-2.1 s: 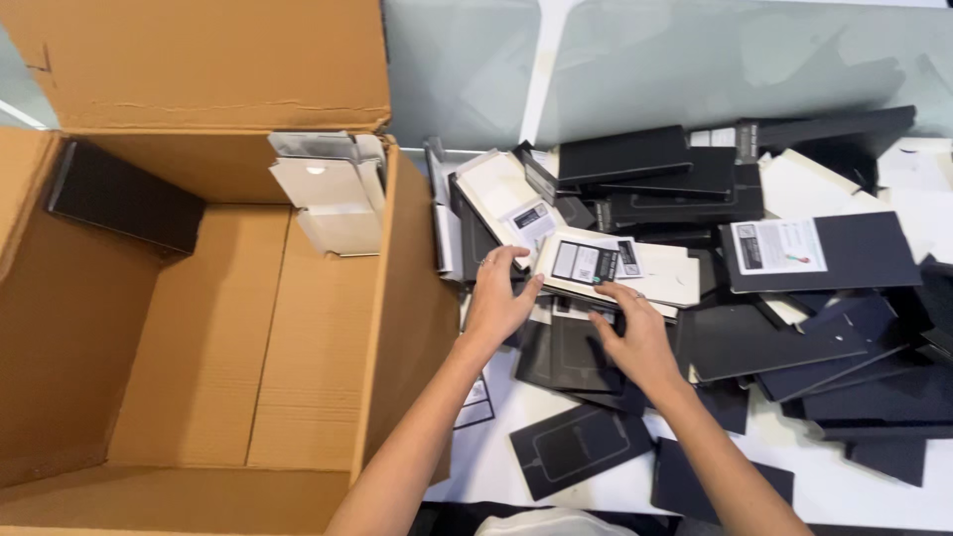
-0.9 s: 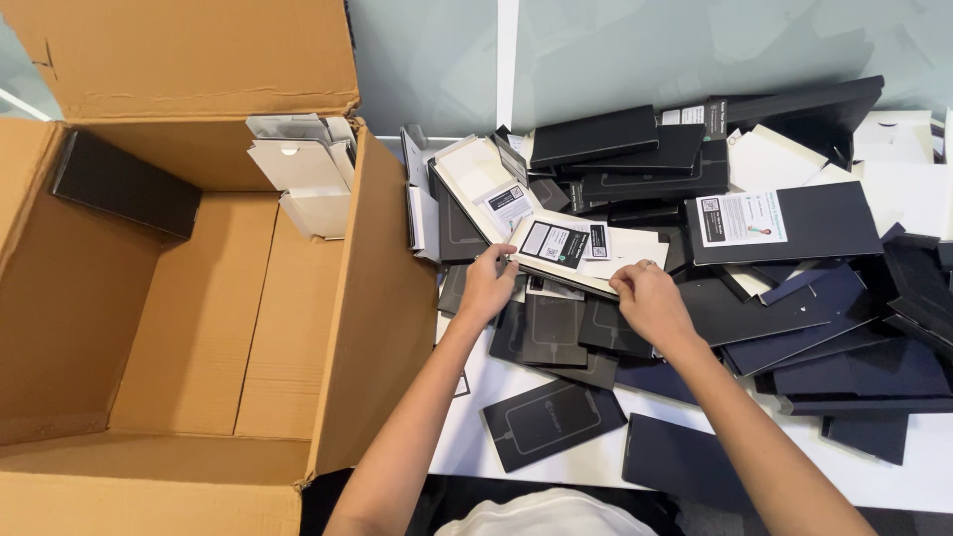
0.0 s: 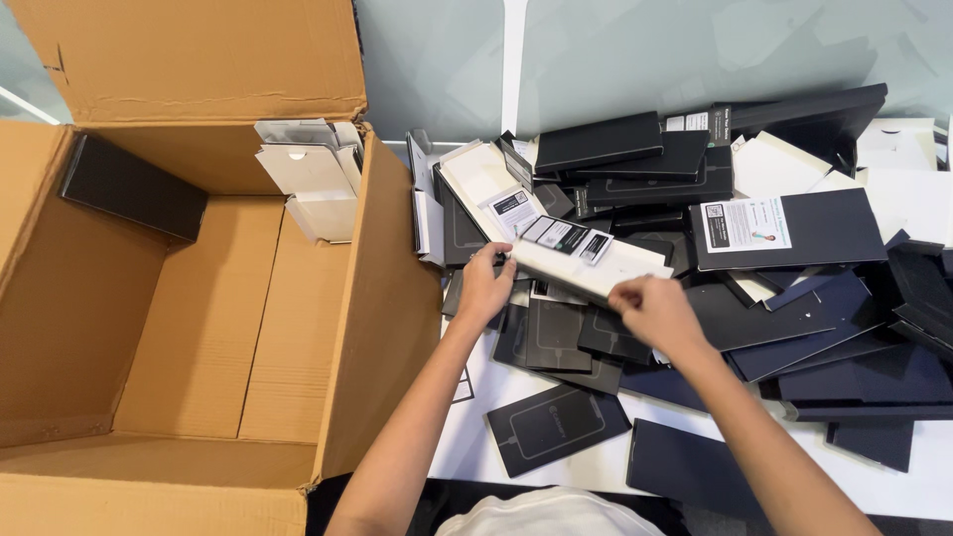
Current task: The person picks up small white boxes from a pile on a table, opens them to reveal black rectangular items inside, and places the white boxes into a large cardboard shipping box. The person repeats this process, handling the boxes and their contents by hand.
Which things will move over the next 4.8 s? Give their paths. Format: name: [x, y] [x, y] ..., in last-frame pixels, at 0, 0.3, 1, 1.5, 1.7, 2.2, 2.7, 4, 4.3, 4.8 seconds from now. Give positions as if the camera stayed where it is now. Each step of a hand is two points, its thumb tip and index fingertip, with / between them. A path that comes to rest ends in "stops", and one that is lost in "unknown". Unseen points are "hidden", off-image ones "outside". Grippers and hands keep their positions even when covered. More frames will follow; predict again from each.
printed QR code card: [554, 234] [552, 235] [551, 239] [541, 258] [516, 281] [472, 364] [463, 376] hidden hidden hidden
printed QR code card: [591, 247] [588, 252] [584, 238] [581, 247] [566, 262] [537, 321] [495, 341] [451, 373] [441, 371] [461, 379]
left hand: [512, 261]/[507, 248] [522, 254]/[515, 242] [547, 251]/[527, 233] [516, 262]/[502, 246] [492, 300]/[484, 291] [467, 389]/[466, 391] [464, 396]/[469, 402] [475, 405]/[445, 388] [476, 390]/[457, 370] [542, 326]/[561, 299]
right hand: [614, 301]/[614, 295] [604, 304]/[613, 306] [570, 254]/[602, 235] [574, 271]/[575, 253] [576, 276]/[572, 269] [568, 336]/[567, 326] [533, 357]/[537, 341] [501, 405]/[492, 400] [492, 401]/[489, 394] [598, 323]/[600, 316]

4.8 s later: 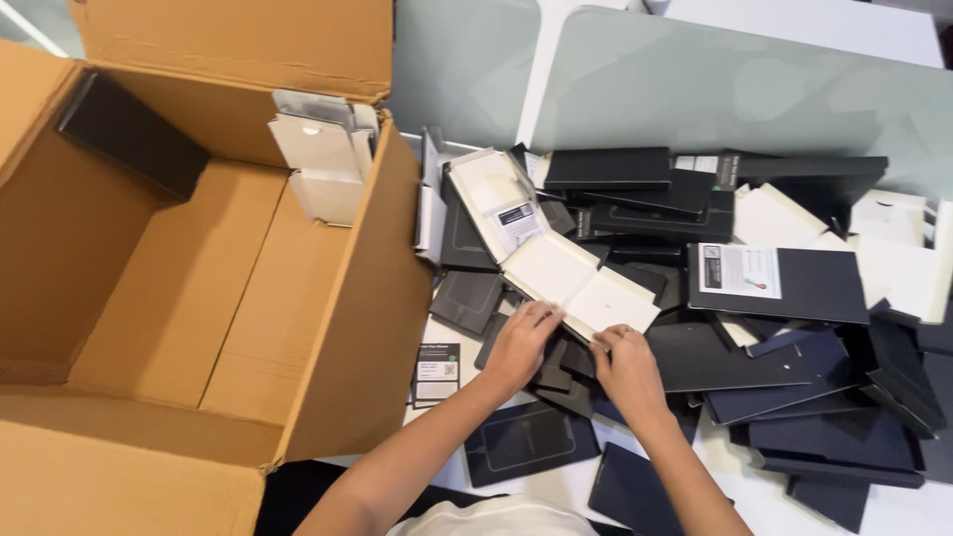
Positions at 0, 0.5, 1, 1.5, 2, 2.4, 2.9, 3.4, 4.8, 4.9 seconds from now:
black and white folding box: [581, 286] [581, 285] [580, 279] [596, 262] [601, 228] [595, 261] [595, 266] [556, 234] [470, 172] [427, 158]
left hand: [538, 338]/[561, 313] [559, 331]/[571, 329] [566, 317]/[573, 319] [594, 287]/[599, 271] [567, 205]/[559, 199] [588, 232]/[576, 215] [601, 234]/[594, 225] [532, 192]/[531, 196] [421, 207]/[418, 187] [370, 191]/[356, 161]
right hand: [593, 343]/[596, 336] [595, 345]/[599, 347] [597, 332]/[603, 338] [629, 289]/[647, 281] [638, 256]/[667, 226] [633, 241]/[634, 228] [624, 239]/[631, 233] [588, 282]/[593, 258] [520, 221]/[517, 203] [456, 215]/[473, 192]

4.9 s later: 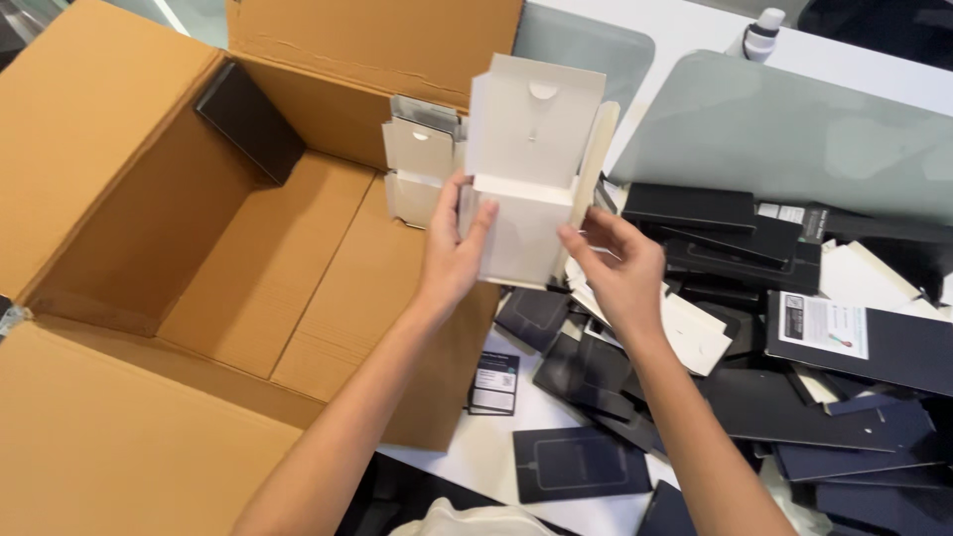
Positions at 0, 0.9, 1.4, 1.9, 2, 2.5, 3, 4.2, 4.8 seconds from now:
black and white folding box: [533, 176] [416, 198] [426, 172] [421, 169] [421, 168] [418, 181] stops
printed QR code card: [622, 293] [622, 293] [622, 293] [622, 293] [622, 293] [622, 293] [622, 293] [637, 291] [640, 281]
left hand: [492, 199]/[481, 171] [389, 180]/[388, 176] [396, 150]/[394, 146] [391, 147]/[386, 138] [393, 147]/[384, 136] [416, 152]/[367, 121] [569, 241]/[529, 195] [636, 334]/[599, 280] [584, 285]/[592, 287]
right hand: [567, 232]/[582, 213] [433, 180]/[441, 169] [455, 150]/[461, 146] [456, 149]/[460, 150] [455, 151]/[458, 149] [442, 159]/[455, 162] [634, 302]/[644, 301] [648, 354]/[670, 334] [656, 323]/[658, 315]

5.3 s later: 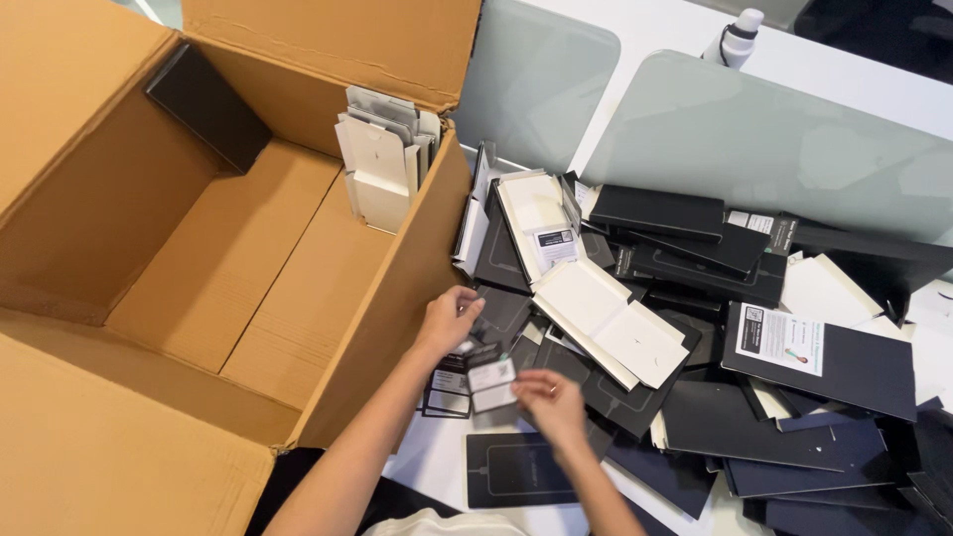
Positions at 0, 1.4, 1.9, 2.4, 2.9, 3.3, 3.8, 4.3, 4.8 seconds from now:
black and white folding box: [610, 322] [617, 318] [613, 314] [610, 313] [651, 301] [631, 262] [599, 246] [428, 172] [326, 193]
printed QR code card: [490, 378] [445, 382] stops
left hand: [480, 302]/[472, 298] [589, 352]/[592, 355] [592, 353]/[594, 356] [593, 350]/[596, 353] [634, 327]/[636, 303] [605, 237]/[596, 224] [554, 255]/[545, 229] [324, 164]/[387, 149] [281, 146]/[281, 144]
right hand: [516, 390]/[521, 377] [632, 380]/[621, 373] [619, 374]/[623, 371] [622, 367]/[624, 369] [660, 309]/[669, 308] [684, 290]/[723, 264] [623, 283]/[639, 268] [440, 167]/[428, 146] [321, 183]/[319, 168]

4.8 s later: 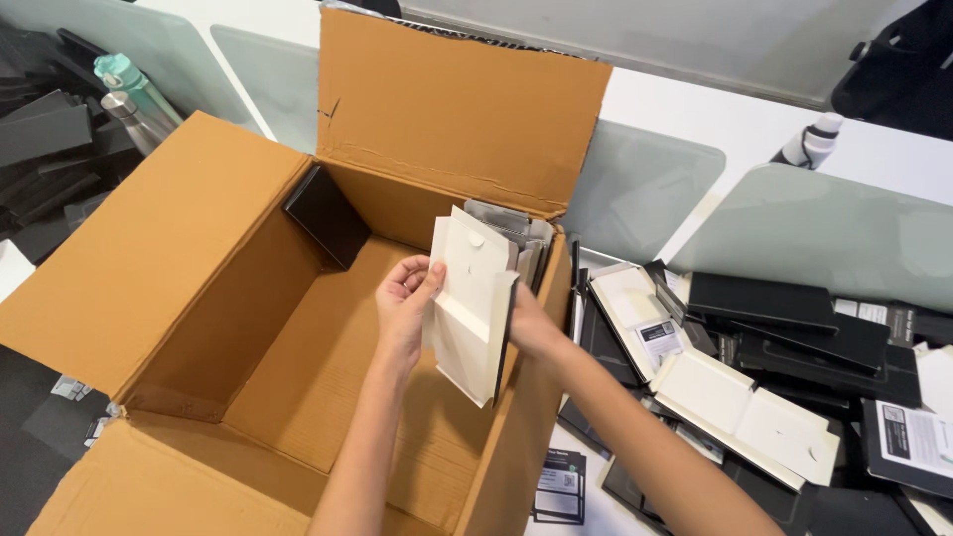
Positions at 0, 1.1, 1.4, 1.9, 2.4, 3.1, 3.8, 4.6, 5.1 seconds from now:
black and white folding box: [474, 305] [481, 266] [481, 265] [483, 265] [486, 263] [482, 258] [493, 273] stops
black and white folding box: [744, 415] [744, 415] [744, 415] [744, 415] [744, 415] [744, 415] [740, 404] [723, 397] [715, 398]
left hand: [440, 266]/[435, 262] [448, 262]/[443, 257] [452, 255]/[447, 249] [463, 278]/[453, 261] [468, 273]/[453, 263] [474, 280]/[433, 255] [689, 346]/[676, 289] [756, 450]/[759, 447] [740, 457]/[738, 453]
right hand: [474, 298]/[465, 281] [504, 265]/[516, 249] [507, 256]/[519, 242] [518, 249]/[525, 239] [524, 245]/[527, 233] [514, 249]/[520, 219] [746, 428]/[754, 416] [796, 483]/[800, 472] [786, 487]/[788, 484]

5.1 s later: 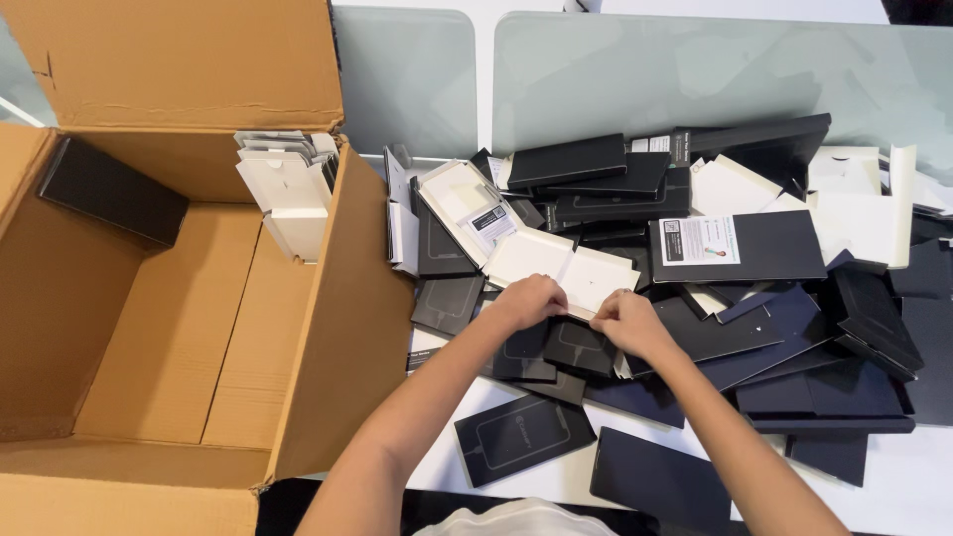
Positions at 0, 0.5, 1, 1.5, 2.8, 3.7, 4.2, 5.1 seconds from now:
black and white folding box: [563, 271] [559, 272] [575, 241] [540, 210] [434, 248] [243, 164] [229, 137] [274, 208]
left hand: [560, 311]/[560, 309] [567, 307]/[560, 303] [562, 247]/[554, 231] [495, 203]/[488, 200] [427, 226]/[423, 211] [285, 209]/[254, 157] [231, 203]/[198, 182] [298, 234]/[268, 221]
right hand: [596, 323]/[599, 321] [595, 315]/[597, 314] [609, 246]/[631, 241] [593, 225]/[586, 208] [452, 221]/[461, 207] [326, 250]/[319, 188] [260, 182]/[278, 139] [306, 199]/[317, 180]

